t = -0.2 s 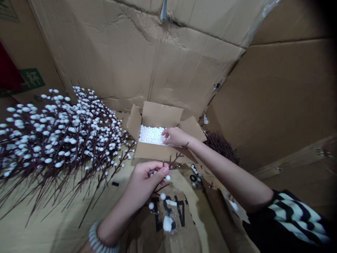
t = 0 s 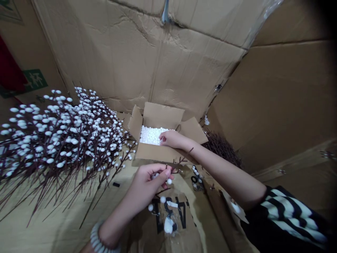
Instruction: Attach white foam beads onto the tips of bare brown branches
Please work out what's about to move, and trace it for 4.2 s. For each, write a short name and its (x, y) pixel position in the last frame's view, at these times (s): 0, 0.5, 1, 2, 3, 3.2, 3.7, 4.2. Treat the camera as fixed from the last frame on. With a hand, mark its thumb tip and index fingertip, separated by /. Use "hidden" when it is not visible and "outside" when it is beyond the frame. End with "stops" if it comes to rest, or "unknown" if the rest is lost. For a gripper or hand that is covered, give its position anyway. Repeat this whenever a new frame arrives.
brown branch with white beads: (159, 185) (159, 182) (166, 193) (158, 184) (156, 186) (156, 185) (156, 185) (159, 185)
white foam bead: (169, 181) (169, 177) (178, 192) (166, 181) (165, 183) (164, 183) (164, 182) (169, 182)
left hand: (172, 169)/(176, 174) (171, 169)/(174, 168) (180, 181)/(178, 189) (168, 167)/(169, 180) (168, 168)/(170, 181) (168, 168)/(169, 180) (168, 168)/(170, 180) (172, 169)/(174, 179)
right hand: (161, 144)/(160, 141) (161, 144)/(158, 143) (166, 150)/(161, 149) (165, 157)/(164, 156) (164, 163)/(164, 160) (164, 165)/(165, 160) (163, 167)/(164, 162) (166, 163)/(165, 159)

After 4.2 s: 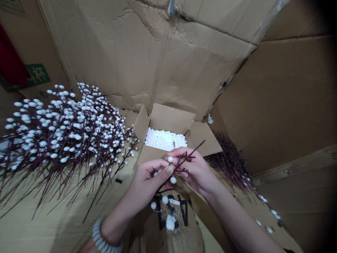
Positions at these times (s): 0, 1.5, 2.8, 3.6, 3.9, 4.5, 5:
brown branch with white beads: (164, 183) (159, 183) (162, 182) (159, 181) stops
white foam bead: (173, 180) (169, 178) (172, 177) (167, 180) (165, 181) (164, 181) hidden
white foam bead: (170, 159) (168, 160) (166, 157) (160, 162) stops
white foam bead: hidden hidden hidden (200, 166) (194, 167) (179, 164) (178, 165)
left hand: (177, 167)/(179, 177) (172, 166)/(176, 177) (175, 168)/(172, 166) (176, 168)/(170, 170) (175, 169)/(170, 170) (175, 168)/(168, 171) (174, 168)/(167, 173)
right hand: (171, 161)/(169, 157) (169, 163)/(166, 158) (192, 152)/(190, 164) (194, 163)/(194, 164) (189, 163)/(191, 167) (179, 166)/(179, 161) (176, 168)/(179, 165)

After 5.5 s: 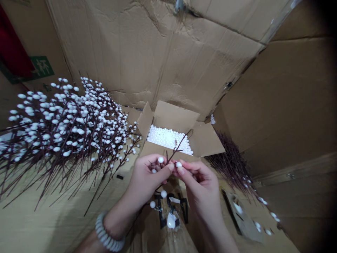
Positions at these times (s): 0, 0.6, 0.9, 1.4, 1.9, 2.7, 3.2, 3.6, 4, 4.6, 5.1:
white foam bead: hidden hidden hidden hidden hidden hidden (177, 128) (182, 132) (181, 140) (178, 157) (178, 159)
right hand: (178, 169)/(181, 166) (193, 147)/(191, 144) (173, 143)/(172, 140) (167, 142)/(165, 141) (171, 142)/(168, 137) (169, 142)/(167, 141) (177, 127)/(177, 129) (182, 131)/(180, 129) (180, 140)/(181, 139) (179, 156)/(181, 157) (178, 158)/(178, 161)

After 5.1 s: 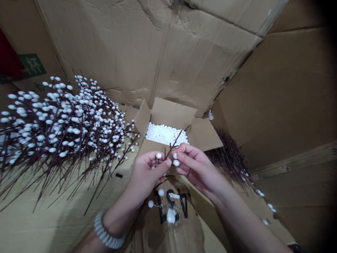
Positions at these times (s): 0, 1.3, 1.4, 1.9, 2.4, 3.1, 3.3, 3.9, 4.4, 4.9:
brown branch with white beads: (160, 176) (160, 177) (160, 177) (160, 177) (158, 176) (162, 178) (162, 177) (161, 177) (158, 184) (157, 186)
white foam bead: (159, 155) (159, 157) (159, 157) (159, 157) (158, 156) (160, 158) (160, 158) (159, 158) (159, 163) (158, 164)
white foam bead: (176, 163) (176, 165) (176, 165) (175, 165) (173, 165) (178, 166) (177, 166) (175, 167) (177, 173) (175, 171)
white foam bead: (175, 155) (174, 157) (174, 157) (173, 157) (172, 157) (175, 160) (174, 159) (173, 161) (174, 168) (171, 170)
left hand: (172, 161)/(168, 167) (174, 162)/(166, 169) (173, 162)/(166, 170) (173, 162)/(166, 169) (171, 161)/(167, 167) (176, 166)/(168, 171) (176, 167)/(168, 171) (174, 163)/(165, 171) (174, 160)/(170, 158) (174, 161)/(171, 158)
right hand: (175, 155)/(176, 158) (173, 155)/(178, 162) (173, 156)/(178, 162) (171, 155)/(176, 162) (171, 157)/(175, 164) (176, 157)/(179, 162) (175, 156)/(179, 163) (173, 159)/(177, 165) (173, 166)/(176, 171) (195, 151)/(188, 146)

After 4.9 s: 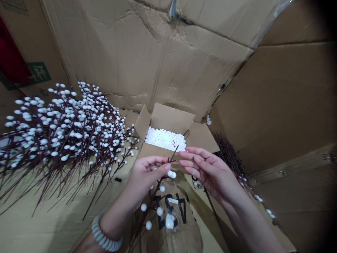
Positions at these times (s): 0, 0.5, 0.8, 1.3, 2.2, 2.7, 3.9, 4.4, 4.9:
white foam bead: hidden (187, 162) (179, 161) (177, 162) (175, 162) (175, 163) (176, 166) stops
left hand: (173, 165)/(170, 162) (172, 166)/(168, 165) (172, 167)/(168, 166) (171, 167)/(168, 169) (166, 167)/(170, 170) (167, 167)/(171, 170) stops
right hand: (192, 155)/(186, 151) (183, 161)/(187, 161) (178, 163)/(178, 158) (176, 165)/(180, 161) (173, 165)/(177, 163) (174, 166)/(177, 164) (178, 167)/(179, 164) (176, 147)/(174, 145) (171, 148)/(168, 149)

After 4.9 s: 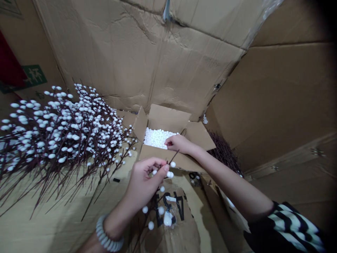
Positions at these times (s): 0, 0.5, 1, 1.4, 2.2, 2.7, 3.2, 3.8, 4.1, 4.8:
brown branch with white beads: (157, 191) (157, 192) (156, 193) (155, 195) stops
white foam bead: (171, 175) (170, 176) (171, 178) (171, 180) stops
white foam bead: (169, 174) (168, 175) (169, 176) (169, 178) (169, 180) stops
white foam bead: (173, 164) (172, 165) (174, 167) (174, 169) (174, 170) (174, 171) (174, 171) (173, 170) (175, 170) (175, 172)
white foam bead: hidden (175, 140) (170, 160) (169, 162) (168, 164) (168, 165) stops
left hand: (168, 166)/(169, 169) (167, 166)/(168, 170) (169, 167)/(169, 172) (169, 169)/(168, 173) (169, 171)/(168, 175) (170, 171)/(168, 176) (169, 172)/(168, 176) (170, 170)/(167, 174) (173, 172)/(169, 174) (172, 174)/(170, 178)
right hand: (168, 147)/(165, 148) (173, 140)/(172, 139) (170, 163)/(169, 161) (169, 165)/(169, 165) (168, 168)/(169, 167) (167, 169)/(168, 168) (168, 171)/(169, 169) (167, 173)/(170, 168) (169, 169)/(170, 165) (170, 172)/(171, 166)

